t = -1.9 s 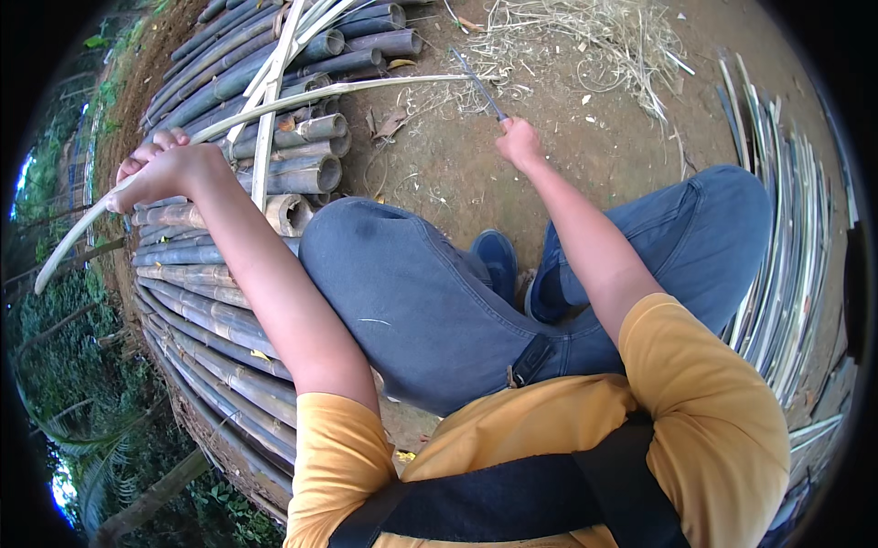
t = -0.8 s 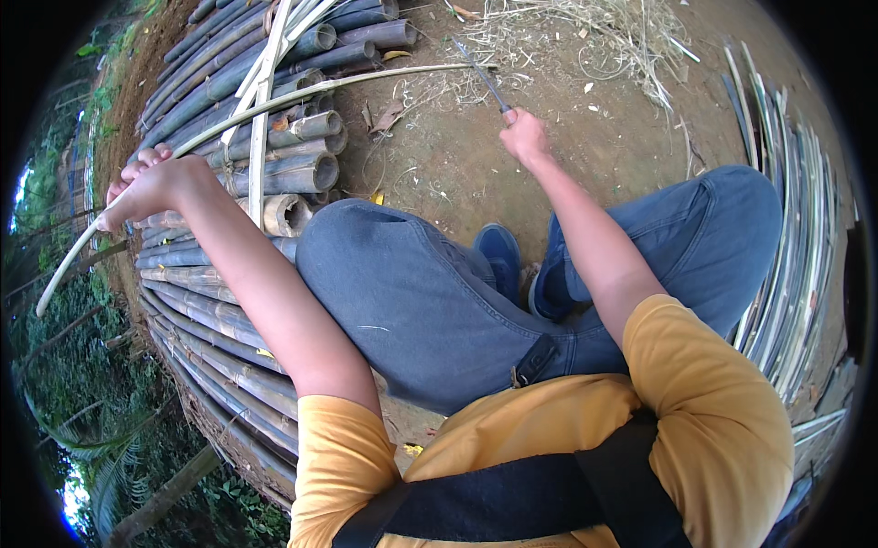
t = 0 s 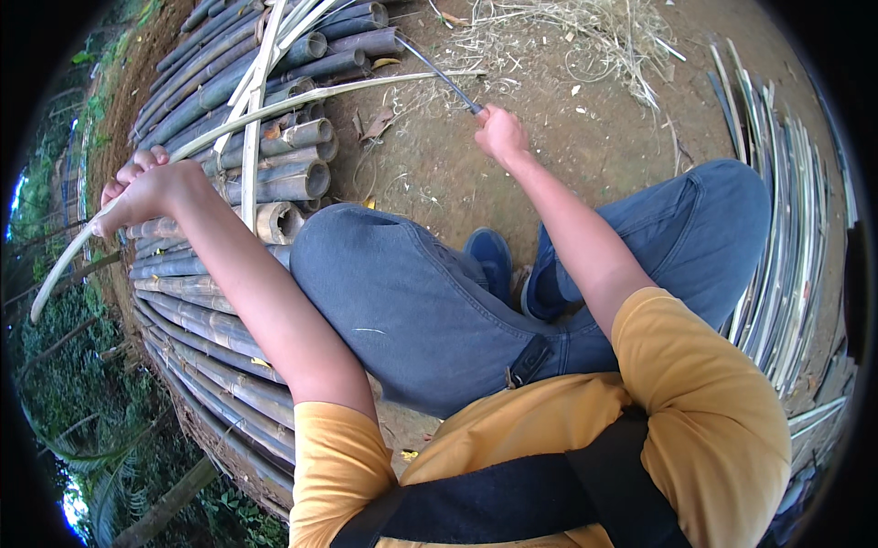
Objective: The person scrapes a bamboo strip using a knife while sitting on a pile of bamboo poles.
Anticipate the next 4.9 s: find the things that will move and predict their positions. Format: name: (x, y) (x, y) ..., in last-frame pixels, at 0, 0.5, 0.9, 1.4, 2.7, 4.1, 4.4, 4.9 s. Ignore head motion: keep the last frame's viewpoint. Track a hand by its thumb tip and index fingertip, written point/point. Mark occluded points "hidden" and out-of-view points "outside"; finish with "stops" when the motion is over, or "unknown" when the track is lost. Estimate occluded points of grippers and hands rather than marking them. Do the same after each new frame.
long pale bamboo strip: (241, 122) (242, 119) (243, 119) (241, 124) (240, 115) (222, 133) (203, 132) (196, 136)
knife with wooden handle: (457, 89) (478, 89) (487, 91) (484, 90) (507, 100) (495, 83) (409, 51) (430, 95)
left hand: (97, 234)/(123, 186) (101, 232)/(128, 185) (103, 237)/(128, 186) (102, 235)/(127, 187) (100, 219)/(126, 181) (103, 228)/(129, 179) (99, 213)/(129, 160) (92, 220)/(128, 153)
right hand: (487, 119)/(490, 119) (494, 117)/(497, 115) (495, 117)/(498, 117) (500, 112)/(507, 117) (511, 122)/(514, 125) (516, 99)/(523, 105) (446, 89)/(453, 100) (467, 129)/(473, 136)

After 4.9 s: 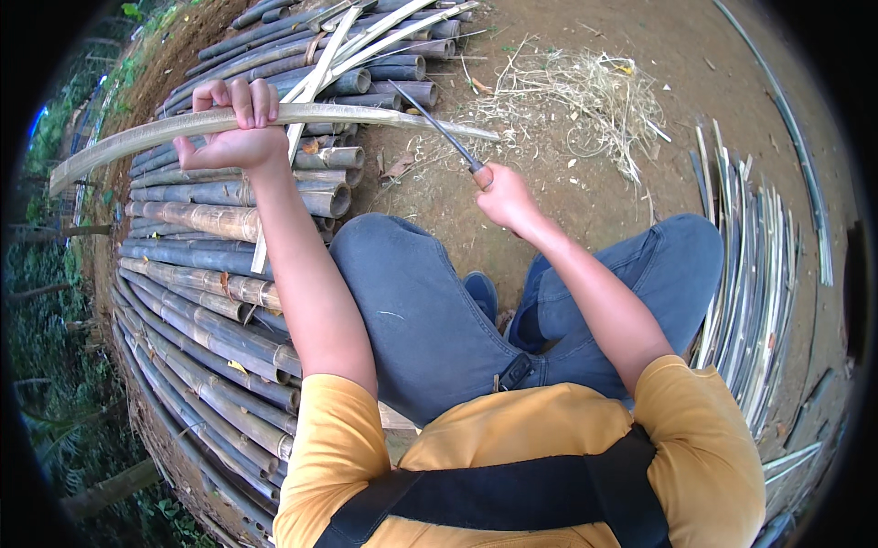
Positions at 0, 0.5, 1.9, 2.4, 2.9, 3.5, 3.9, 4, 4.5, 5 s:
long pale bamboo strip: (291, 114) (303, 103) (292, 110) (300, 104) (294, 110) (297, 110) (306, 114) (317, 110) (309, 117) (325, 109)
knife with wooden handle: (460, 147) (484, 148) (460, 153) (508, 157) (507, 158) (498, 151) (481, 150) (486, 149) (494, 155) (523, 164)
left hand: (167, 140)/(227, 99) (168, 135)/(235, 95) (158, 146)/(222, 99) (163, 122)/(226, 89) (162, 121)/(225, 92) (165, 121)/(224, 93) (159, 122)/(220, 92) (163, 118)/(224, 86) stops
right hand: (484, 180)/(486, 187) (495, 177)/(497, 183) (489, 178)/(493, 178) (518, 185)/(522, 183) (519, 186)/(524, 190) (512, 177)/(515, 177) (503, 176)/(506, 176) (511, 180)/(513, 181) (512, 184)/(516, 184) (531, 188)/(534, 189)

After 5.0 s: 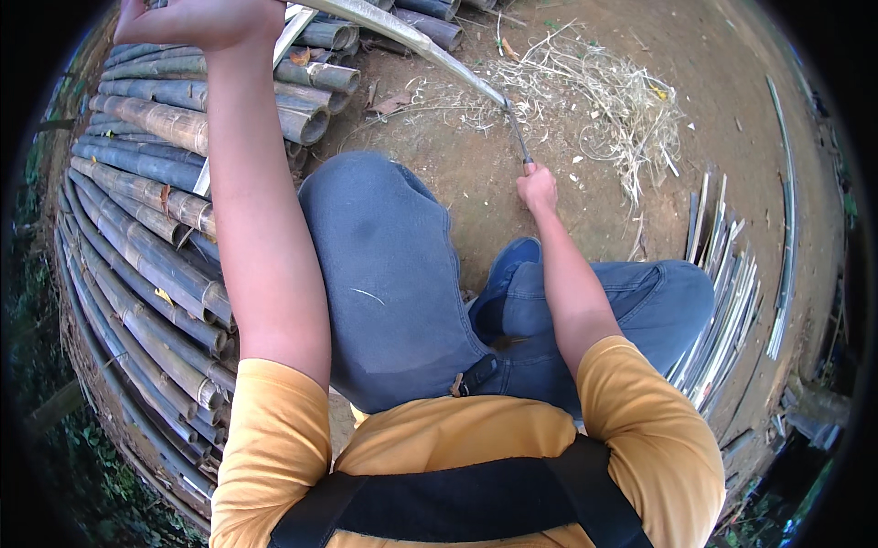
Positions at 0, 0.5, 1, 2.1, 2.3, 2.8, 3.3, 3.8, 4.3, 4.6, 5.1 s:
long pale bamboo strip: (340, 4) outside (286, 5) outside outside hidden outside outside outside outside outside
knife with wooden handle: (520, 140) (517, 137) (521, 143) (570, 34) (584, 25) (628, 67) (626, 45) (546, 59) (544, 68) (547, 65) (516, 61)
right hand: (520, 167)/(522, 169) (519, 164)/(521, 166) (524, 167)/(525, 173) (592, 78)/(601, 85) (590, 65)/(604, 81) (611, 98)/(628, 106) (615, 84)/(618, 88) (550, 125)/(567, 123) (561, 132)/(571, 134) (557, 125)/(562, 124) (542, 120)/(547, 122)

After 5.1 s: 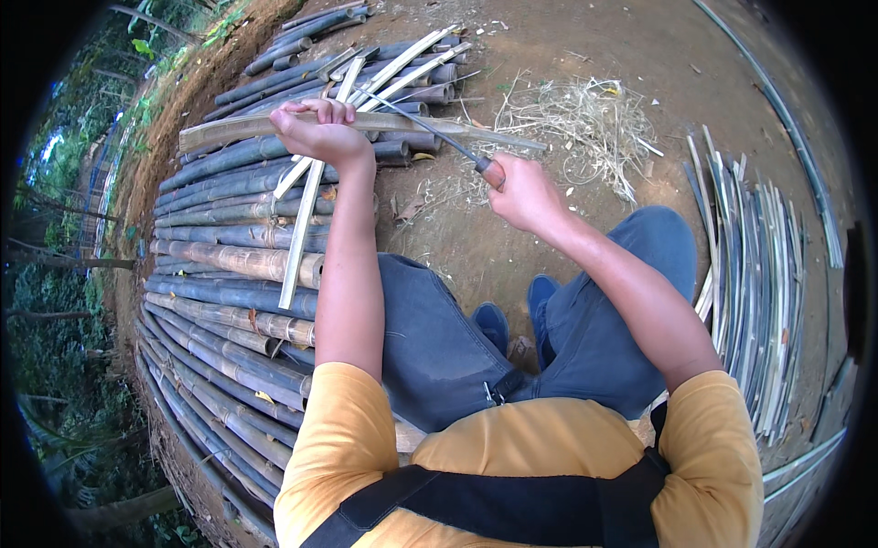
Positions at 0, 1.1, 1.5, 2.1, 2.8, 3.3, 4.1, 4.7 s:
knife with wooden handle: (461, 148) (471, 149) (471, 152) (477, 150) (492, 157) (490, 154) (470, 152) (483, 151)
left hand: (270, 113)/(302, 105) (267, 107)/(298, 110) (266, 109)/(296, 111) (265, 108)/(299, 111) (262, 110)/(293, 114) (258, 114)/(293, 105) (281, 86)/(306, 117) (283, 98)/(299, 123)

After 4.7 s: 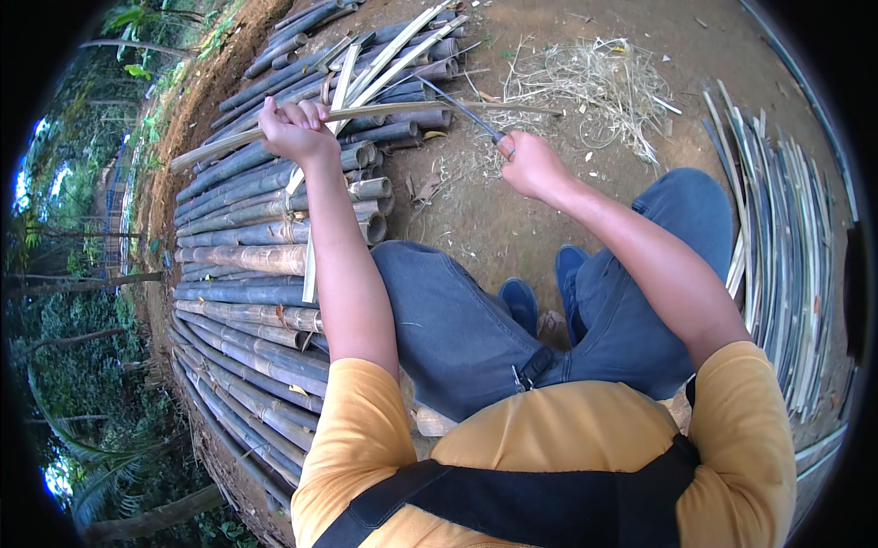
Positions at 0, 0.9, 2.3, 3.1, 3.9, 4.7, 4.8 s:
long pale bamboo strip: (365, 111) (367, 109) (362, 112) (356, 105) (353, 113) (346, 105) (346, 105)
knife with wooden handle: (481, 125) (481, 122) (482, 130) (485, 118) (464, 131) (488, 111) (488, 112)
left hand: (265, 103)/(286, 125) (268, 99)/(288, 127) (268, 103)/(287, 128) (256, 97)/(282, 105) (260, 106)/(284, 121) (269, 92)/(293, 102) (270, 91)/(293, 101)
right hand: (502, 159)/(506, 160) (501, 158)/(505, 158) (514, 159)/(517, 158) (507, 158)/(515, 154) (496, 155)/(504, 160) (515, 139)/(523, 141) (517, 143)/(524, 145)

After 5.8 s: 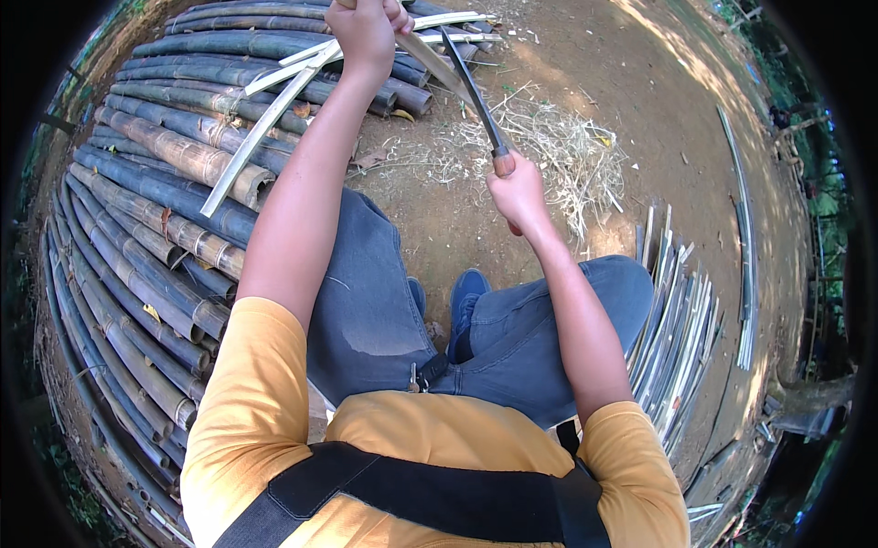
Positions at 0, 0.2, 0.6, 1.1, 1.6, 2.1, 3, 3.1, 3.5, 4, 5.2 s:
long pale bamboo strip: (412, 44) (418, 43) (420, 41) (411, 46) (421, 49) (410, 47) (402, 51) (411, 52) (424, 53) stops
left hand: outside/(378, 4) outside outside outside outside outside outside/(353, 1) outside outside outside outside

